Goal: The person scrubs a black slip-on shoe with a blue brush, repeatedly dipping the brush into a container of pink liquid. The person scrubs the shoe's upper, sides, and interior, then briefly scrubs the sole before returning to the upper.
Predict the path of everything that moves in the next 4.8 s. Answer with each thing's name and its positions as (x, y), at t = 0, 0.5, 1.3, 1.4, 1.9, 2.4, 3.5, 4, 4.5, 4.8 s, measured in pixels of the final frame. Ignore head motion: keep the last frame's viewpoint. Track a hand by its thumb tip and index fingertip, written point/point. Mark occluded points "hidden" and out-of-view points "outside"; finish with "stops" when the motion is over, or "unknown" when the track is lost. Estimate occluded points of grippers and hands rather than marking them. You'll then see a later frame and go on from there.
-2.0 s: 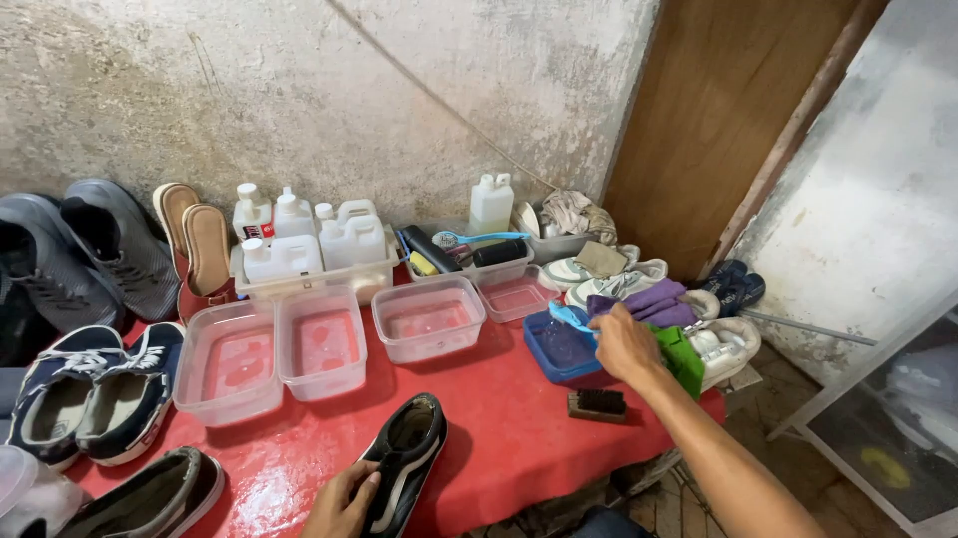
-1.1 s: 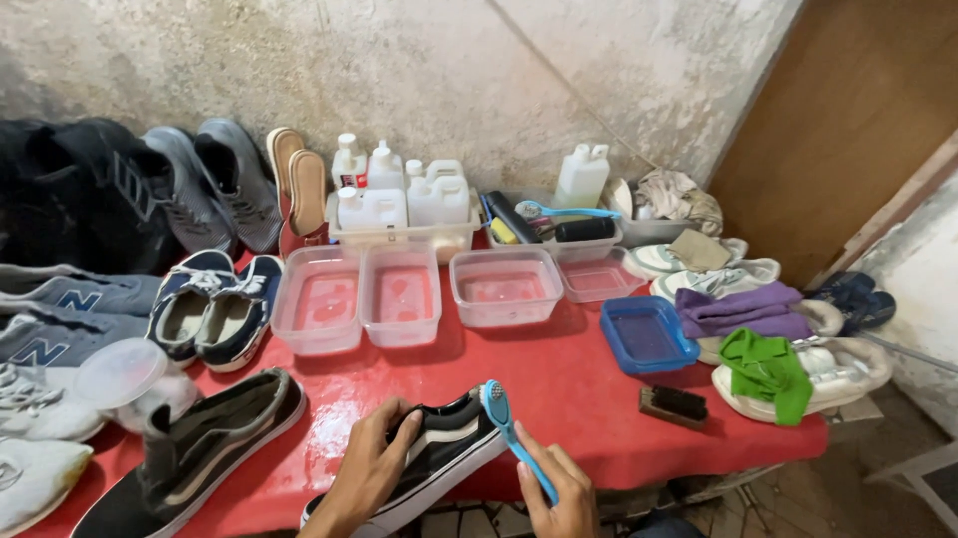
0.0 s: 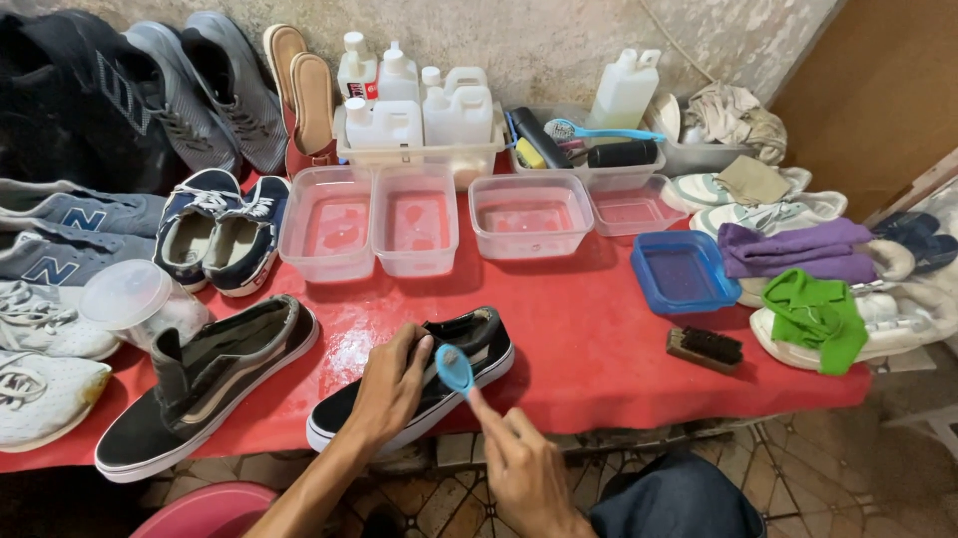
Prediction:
black sneaker with white side stripe: (419, 383) (419, 384) (401, 393) stops
light blue long-handled brush: (479, 403) (470, 406) (492, 396) (464, 419) (522, 385) (504, 368) (496, 355) (535, 333) (516, 346) (525, 339)
left hand: (429, 338)/(423, 357) (428, 341)/(424, 366) (405, 336)/(398, 361) stops
right hand: (490, 433)/(474, 387) (483, 431)/(465, 387) (499, 424)/(489, 382) (475, 445)/(457, 401) (527, 405)/(489, 375) (457, 378)/(475, 369) (453, 374)/(488, 359) (501, 342)/(535, 336) (474, 356)/(512, 350) (487, 348)/(527, 343)

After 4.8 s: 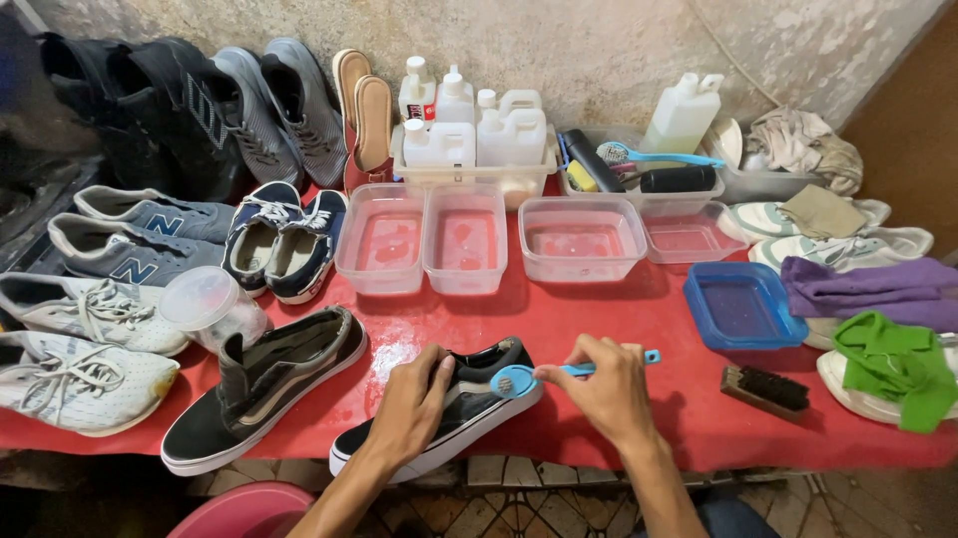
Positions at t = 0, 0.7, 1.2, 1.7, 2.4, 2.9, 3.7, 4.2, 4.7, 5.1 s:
black sneaker with white side stripe: (445, 409) (444, 408) (443, 408) (442, 412) (460, 404) (461, 410) (459, 401) (459, 401) (459, 401) (465, 407)
light blue long-handled brush: (573, 369) (559, 379) (579, 378) (557, 389) (554, 446) (560, 450) (552, 438) stops
left hand: (453, 358)/(446, 382) (482, 374)/(452, 379) (455, 353)/(450, 379) (447, 354)/(444, 379) (484, 375)/(483, 398) (480, 384)/(471, 412) unknown
right hand: (534, 376)/(576, 374) (513, 373)/(520, 377) (507, 382)/(533, 375) (483, 391)/(518, 384) (498, 427)/(519, 433) (494, 423)/(530, 442) (488, 413)/(518, 423) (490, 414)/(519, 426) (493, 420)/(518, 428) (513, 406)/(518, 406)

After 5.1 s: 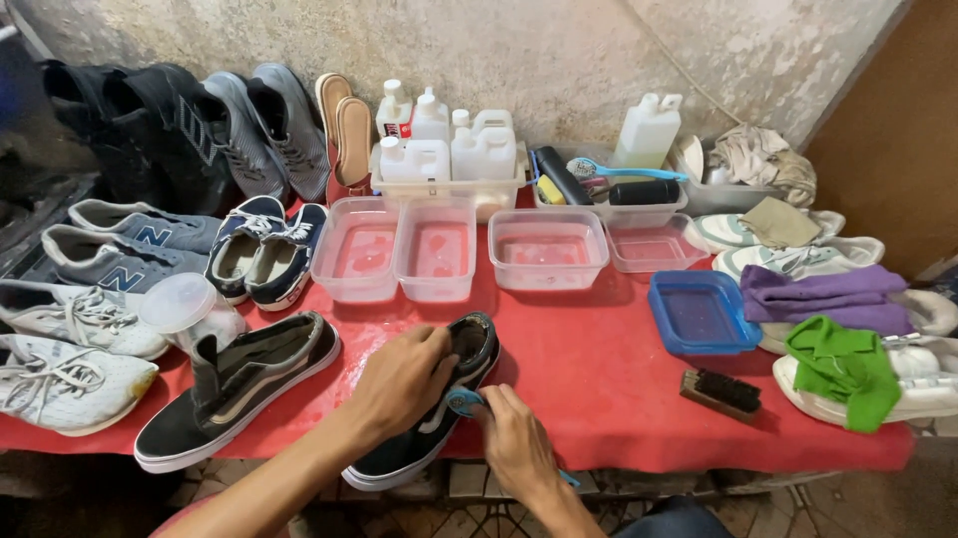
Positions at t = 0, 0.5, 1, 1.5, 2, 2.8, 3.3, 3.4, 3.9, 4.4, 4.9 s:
light blue long-handled brush: (510, 439) (506, 437) (514, 432) (503, 452) (507, 452) (517, 441) (495, 451) (518, 435) (518, 435) (549, 415) (579, 390)
left hand: (451, 361)/(438, 357) (431, 391)/(435, 391) (429, 393)/(440, 402) (429, 392)/(437, 398) (428, 394)/(437, 406) (428, 388)/(437, 400) (431, 391)/(437, 393) (430, 390)/(440, 396) (442, 383)/(449, 392) (459, 374)/(461, 369) (454, 363)/(460, 369)
right hand: (473, 406)/(480, 406) (456, 416)/(460, 380) (456, 415)/(464, 376) (444, 447)/(445, 403) (446, 441)/(452, 399) (462, 420)/(471, 383) (433, 452)/(431, 411) (460, 415)/(467, 378) (463, 415)/(470, 376) (499, 388)/(505, 356) (519, 386)/(519, 352)

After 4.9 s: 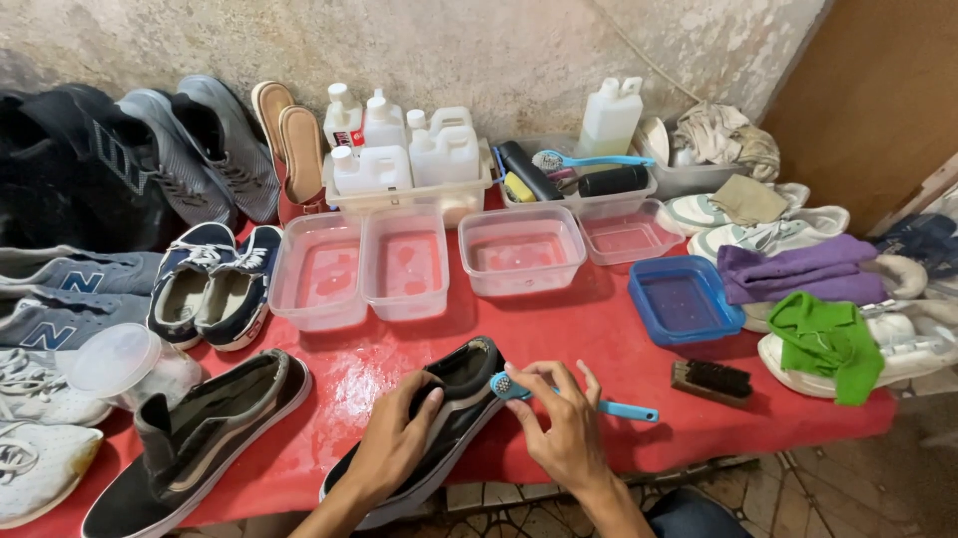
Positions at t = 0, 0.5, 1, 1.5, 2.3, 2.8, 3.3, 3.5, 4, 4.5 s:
black sneaker with white side stripe: (422, 432) (419, 436) (418, 445) (430, 439) (430, 443) (431, 444) (433, 446) (428, 446) (433, 453) (433, 453)
light blue long-handled brush: (573, 400) (567, 396) (550, 406) (565, 398) (564, 383) (553, 397) (544, 419) (562, 402) (562, 416) (550, 418)
left hand: (439, 390)/(446, 393) (436, 392)/(445, 394) (442, 393)/(448, 406) (449, 388)/(443, 405) (449, 391)/(446, 408) (449, 395)/(447, 407) (448, 395)/(443, 414) stops
right hand: (510, 403)/(506, 368) (500, 412)/(492, 384) (483, 431)/(470, 403) (482, 426)/(482, 402) (486, 407)/(490, 385) (468, 432)/(469, 410) (451, 451)/(454, 427) (469, 421)/(482, 394) (468, 429)/(486, 414) (453, 442)/(476, 427)

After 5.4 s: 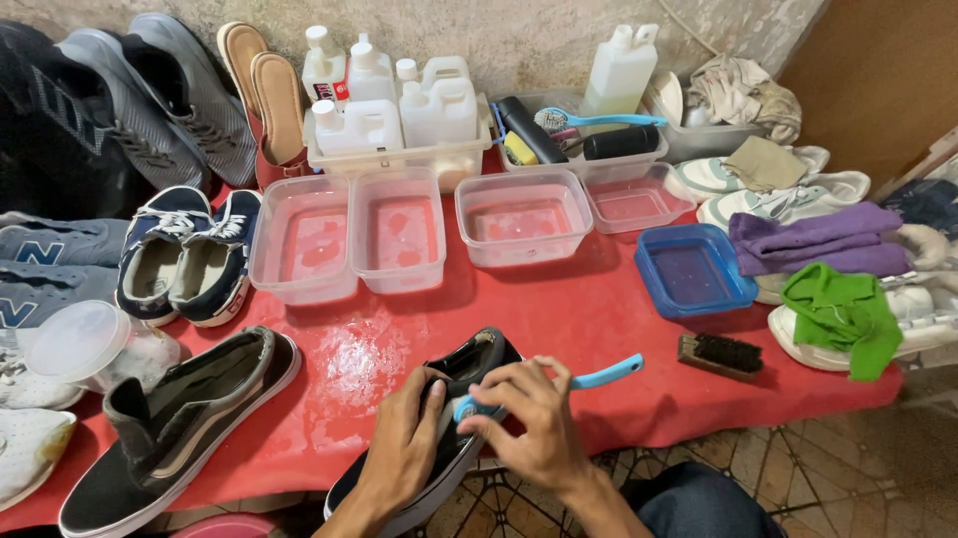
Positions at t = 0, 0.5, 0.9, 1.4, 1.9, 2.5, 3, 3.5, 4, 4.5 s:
black sneaker with white side stripe: (430, 432) (429, 430) (429, 433) (428, 433) (432, 430) (433, 433) (437, 433) (438, 432) (444, 423) (447, 424)
light blue long-handled brush: (549, 390) (564, 377) (546, 391) (565, 378) (577, 370) (588, 375) (585, 377) (590, 368) (564, 380) (579, 377)
right hand: (455, 426)/(472, 402) (476, 394)/(493, 376) (454, 416)/(472, 401) (476, 388)/(492, 372) (490, 385)/(506, 372) (490, 387)/(522, 371) (481, 394)/(510, 379) (501, 381)/(529, 373) (476, 409)/(504, 389) (490, 380)/(520, 373)

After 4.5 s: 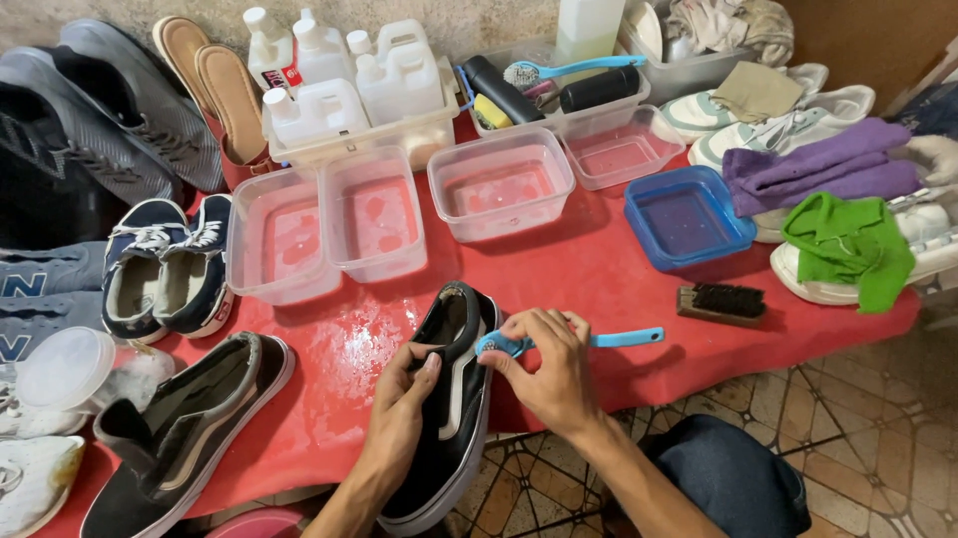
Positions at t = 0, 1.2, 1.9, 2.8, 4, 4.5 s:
light blue long-handled brush: (569, 342) (550, 358) (551, 361) (604, 338) (527, 358) (532, 225)
left hand: (437, 358)/(444, 362) (447, 367)/(462, 369) (450, 364)/(461, 376) (438, 361)/(453, 368) (412, 350)/(421, 361) (414, 346)/(423, 361)
right hand: (478, 357)/(509, 346) (454, 409)/(481, 384) (455, 415)/(480, 387) (508, 347)/(533, 329) (500, 355)/(508, 352) (556, 251)/(535, 224)

